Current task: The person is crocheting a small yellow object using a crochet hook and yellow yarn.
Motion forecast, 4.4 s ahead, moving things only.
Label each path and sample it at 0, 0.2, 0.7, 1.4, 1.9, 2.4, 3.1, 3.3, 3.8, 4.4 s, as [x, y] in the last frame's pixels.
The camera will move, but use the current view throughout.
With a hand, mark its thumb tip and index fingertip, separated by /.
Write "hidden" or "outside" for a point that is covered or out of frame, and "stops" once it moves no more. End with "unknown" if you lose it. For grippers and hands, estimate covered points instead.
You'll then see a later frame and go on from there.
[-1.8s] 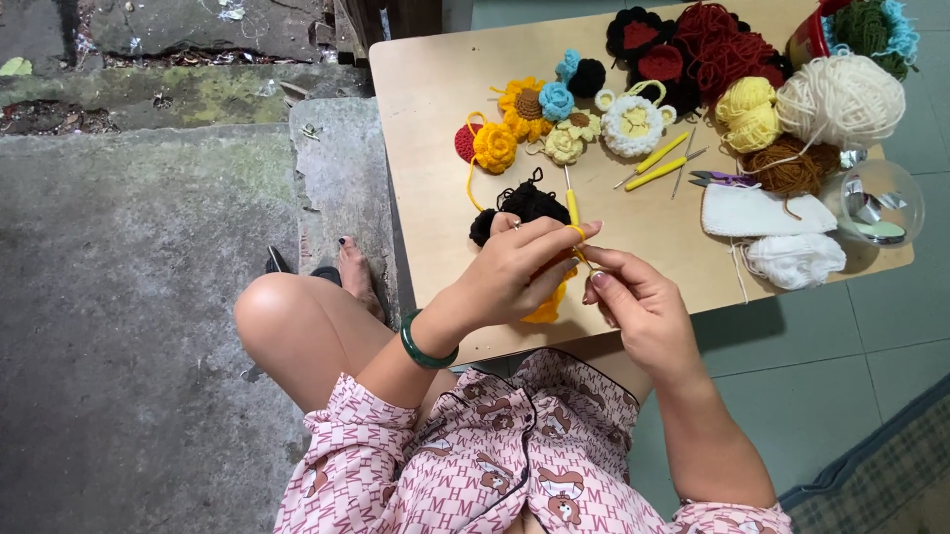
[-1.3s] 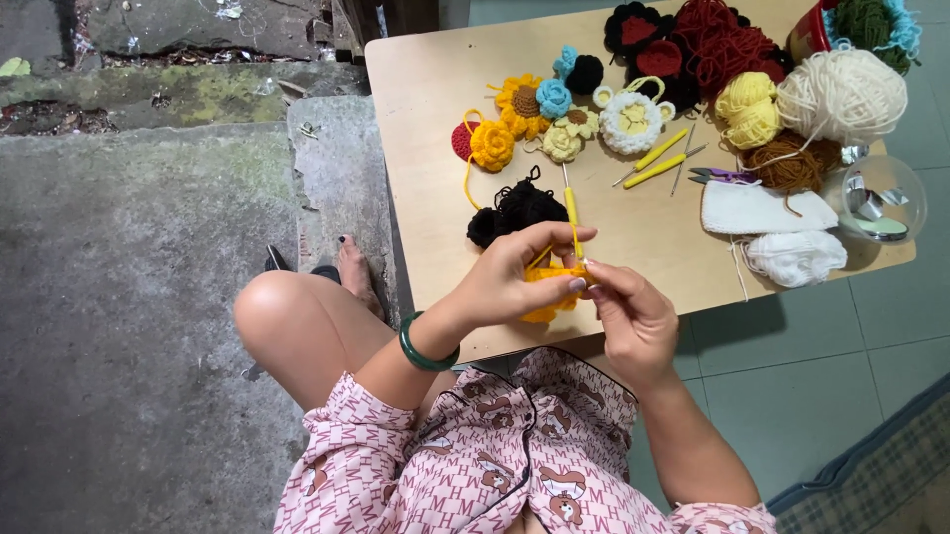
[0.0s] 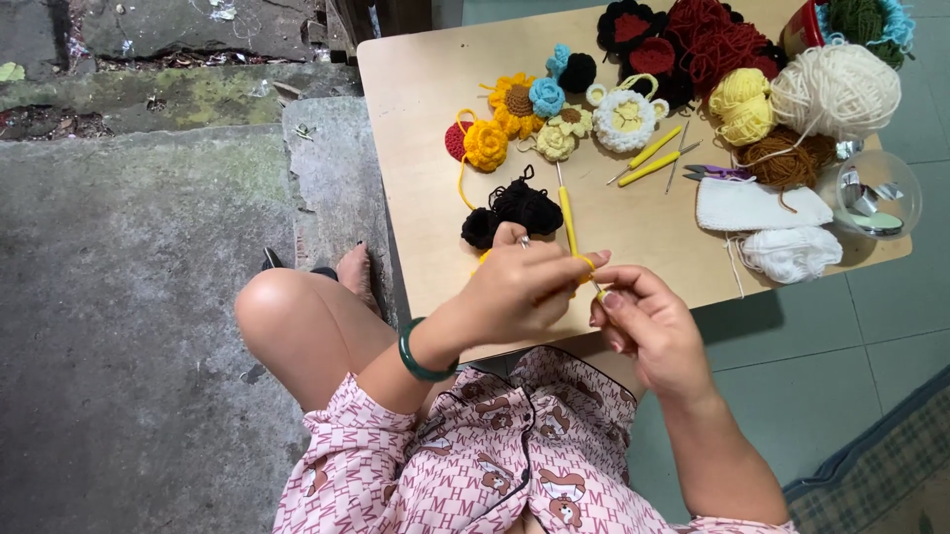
yellow crochet piece: [572, 282] [580, 265] [550, 299] [550, 322] [546, 257] [561, 299] [565, 239] [578, 242] [550, 284] [560, 298]
yellow-handled crochet hook: [601, 295] [601, 281] [617, 292] [621, 322] [607, 295] [613, 297] [614, 271] [604, 267] [623, 295] [612, 300]
left hand: [570, 279]/[593, 269] [587, 271]/[595, 248] [567, 287]/[584, 257] [567, 313]/[590, 293] [588, 292]/[598, 275] [568, 295]/[589, 265] [600, 273]/[604, 247] [596, 265]/[587, 232] [555, 285]/[575, 262] [580, 305]/[593, 271]
right hand: [609, 296]/[597, 276] [607, 284]/[610, 271] [611, 296]/[616, 290] [627, 327]/[623, 319] [611, 301]/[597, 268] [621, 308]/[596, 283] [618, 280]/[600, 253] [604, 270]/[599, 248] [637, 306]/[588, 279] [611, 305]/[584, 275]

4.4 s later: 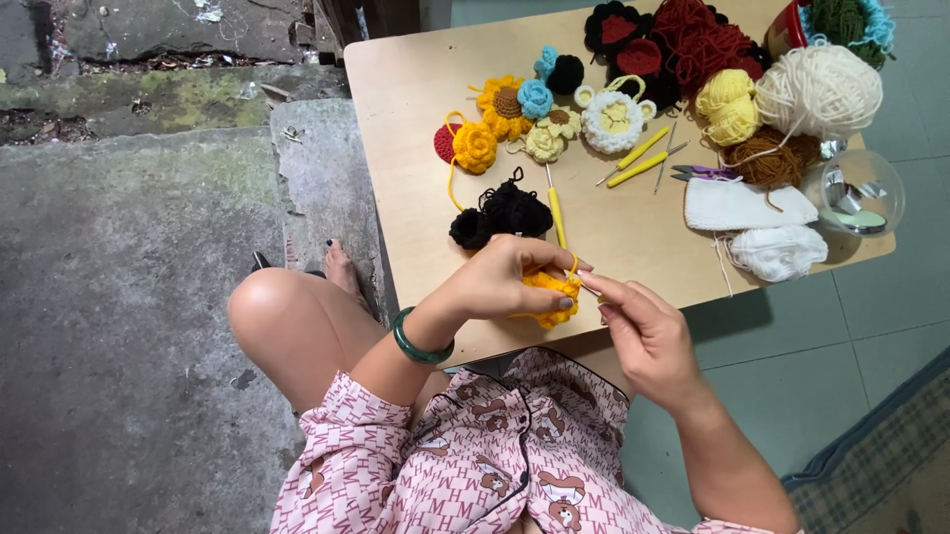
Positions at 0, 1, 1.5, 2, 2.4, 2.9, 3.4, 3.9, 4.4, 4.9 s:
yellow crochet piece: [552, 298] [552, 297] [547, 302] [564, 252] [547, 301] [543, 319] [569, 328] [579, 306] [553, 312] [556, 304]
yellow-handled crochet hook: [604, 300] [602, 293] [615, 310] [602, 289] [611, 299] [615, 324] [610, 320] [612, 311] [609, 308] [628, 312]
left hand: [572, 305]/[585, 271] [565, 293]/[576, 259] [558, 299]/[578, 270] [584, 283]/[600, 252] [553, 297]/[575, 269] [551, 312]/[578, 295] [582, 324]/[607, 300] [585, 310]/[606, 298] [558, 302]/[585, 270] [573, 315]/[585, 288]
right hand: [603, 305]/[576, 275] [602, 296]/[599, 289] [618, 319]/[614, 311] [605, 293]/[604, 272] [612, 305]/[604, 298] [620, 329]/[612, 323] [616, 325]/[609, 313] [617, 311]/[602, 290] [612, 315]/[587, 295] [636, 325]/[593, 301]

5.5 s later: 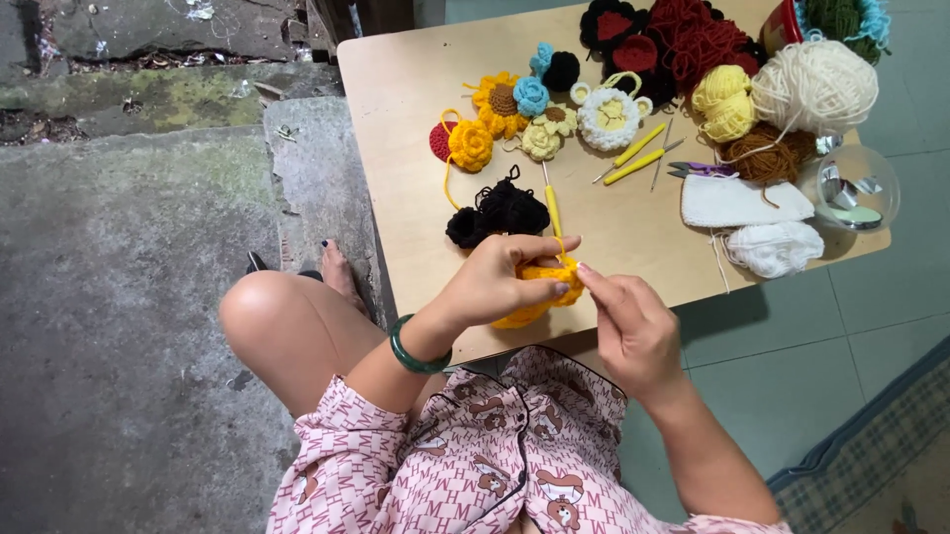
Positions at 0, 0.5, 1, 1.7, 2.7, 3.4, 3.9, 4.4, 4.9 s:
yellow crochet piece: [551, 286] [555, 295] [554, 300] [578, 280] [543, 304] [563, 282] [546, 306] [558, 305] [559, 307]
yellow-handled crochet hook: [598, 288] [614, 304] [603, 296] [605, 298] [618, 309] [604, 286] [618, 305] [598, 312] [606, 298]
left hand: [565, 287]/[570, 252] [572, 308]/[584, 282] [562, 312]/[569, 295] [588, 288]/[596, 275] [559, 297]/[578, 277] [589, 289]/[599, 254] [556, 302]/[575, 277] [564, 312]/[594, 282] [558, 296]/[583, 272]
right hand: [598, 292]/[580, 271] [620, 311]/[581, 285] [608, 304]/[580, 280] [609, 296]/[593, 278] [618, 315]/[613, 309] [604, 292]/[624, 276] [616, 310]/[615, 304] [603, 319]/[589, 294] [605, 310]/[592, 285]

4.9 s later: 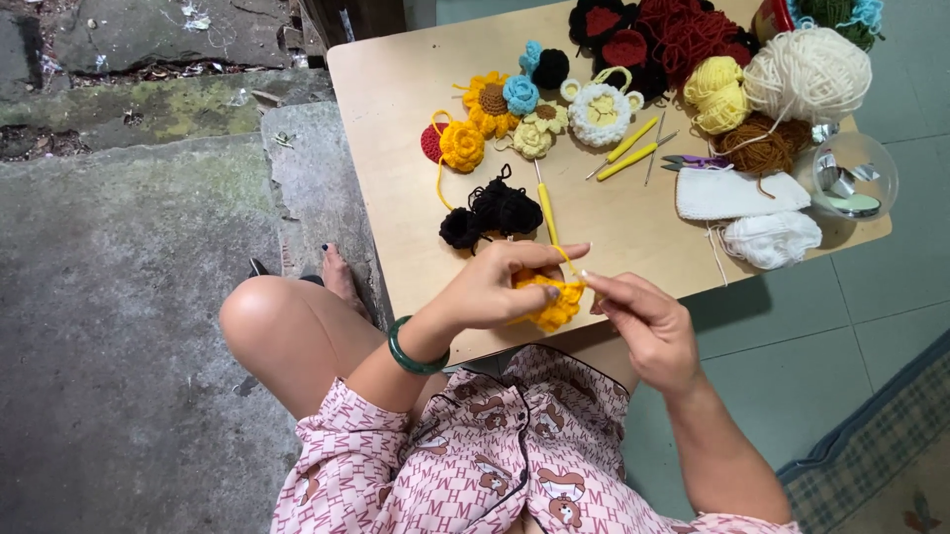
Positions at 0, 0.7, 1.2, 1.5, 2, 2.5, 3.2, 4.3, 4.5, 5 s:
yellow crochet piece: [552, 303] [553, 276] [564, 267] [538, 289] [556, 300] [555, 294] [552, 291] [578, 271] [556, 294] [547, 320]
yellow-handled crochet hook: [600, 292] [618, 295] [594, 278] [611, 293] [610, 302] [598, 292] [595, 291] [605, 286] [606, 291] [621, 322]
left hand: [551, 291]/[575, 267] [568, 294]/[580, 265] [575, 278]/[578, 252] [540, 283]/[560, 258] [562, 305]/[581, 276] [573, 302]/[582, 270] [571, 293]/[574, 271] [587, 283]/[594, 269] [571, 293]/[578, 273] [553, 316]/[565, 311]
right hand: [599, 304]/[585, 280] [620, 310]/[587, 284] [594, 281]/[587, 266] [614, 302]/[579, 281] [613, 308]/[582, 286] [602, 299]/[574, 274] [598, 300]/[604, 281] [610, 288]/[610, 277] [604, 296]/[606, 287] [625, 325]/[620, 324]

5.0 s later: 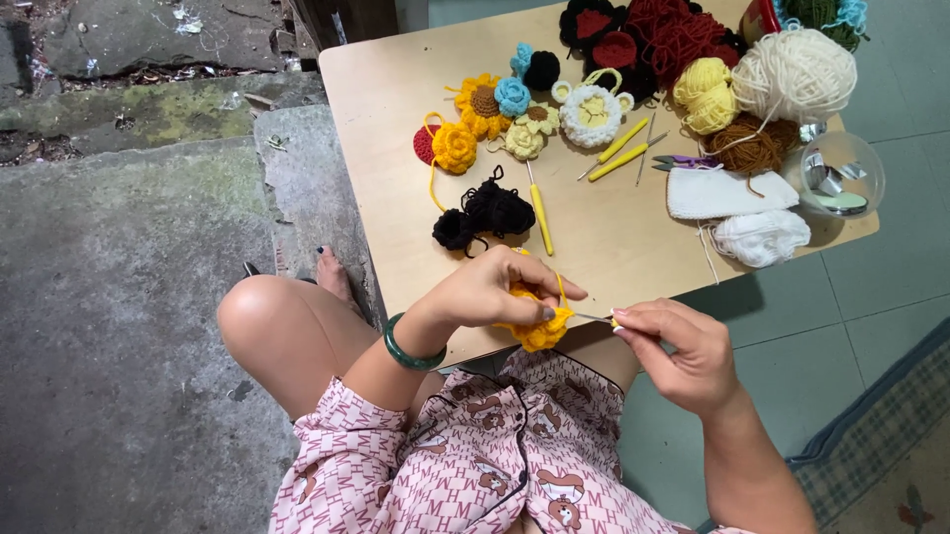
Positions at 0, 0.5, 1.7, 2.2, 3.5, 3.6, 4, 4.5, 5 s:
yellow crochet piece: [540, 320] [553, 311] [555, 267] [547, 271] [544, 256] [543, 254] [541, 252] [540, 247] [544, 243]
yellow-handled crochet hook: [613, 322] [606, 304] [620, 281] [584, 271] [578, 281] [568, 285] stops
left hand: [546, 316]/[558, 311] [571, 308]/[580, 295] [548, 249]/[554, 244] [535, 240]/[538, 233] [523, 226]/[526, 218] [523, 225]/[527, 216] [523, 227]/[525, 218] [525, 235]/[530, 229] [538, 243]/[542, 241]
right hand: [617, 325]/[612, 324] [611, 313]/[584, 282] [621, 288]/[619, 259] [545, 270]/[564, 251] [584, 286]/[581, 242] [573, 290]/[571, 239] [562, 285]/[556, 236] [563, 284]/[557, 237] [563, 287]/[558, 245]

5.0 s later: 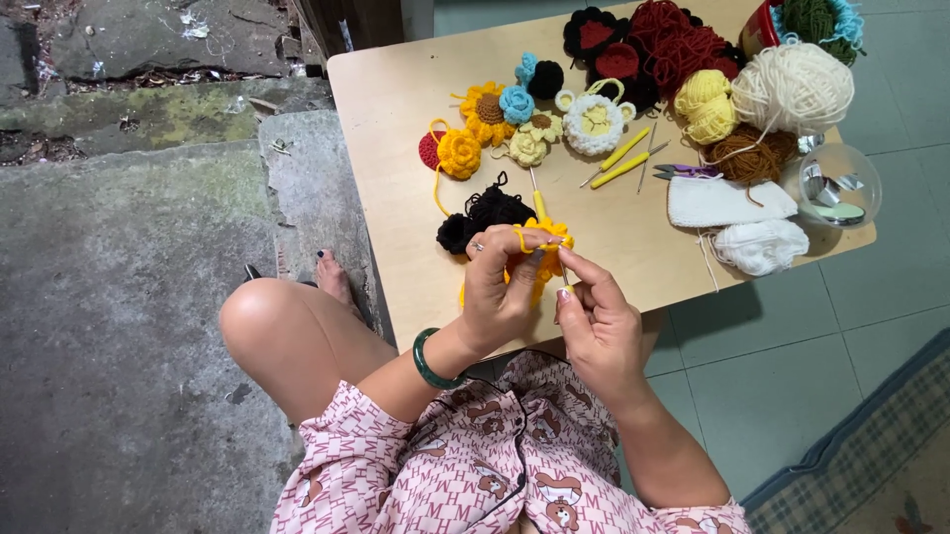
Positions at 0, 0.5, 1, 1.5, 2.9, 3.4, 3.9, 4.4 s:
yellow crochet piece: [548, 249] [553, 257] [549, 261] [545, 278] [554, 263] [548, 270] [555, 271] [550, 277]
left hand: [542, 249]/[546, 247] [532, 245]/[537, 237] [534, 239]/[536, 234] [537, 264]/[540, 262] [540, 261]/[541, 264] [538, 259]/[532, 261] [546, 261]/[539, 265] [538, 253]/[553, 238]

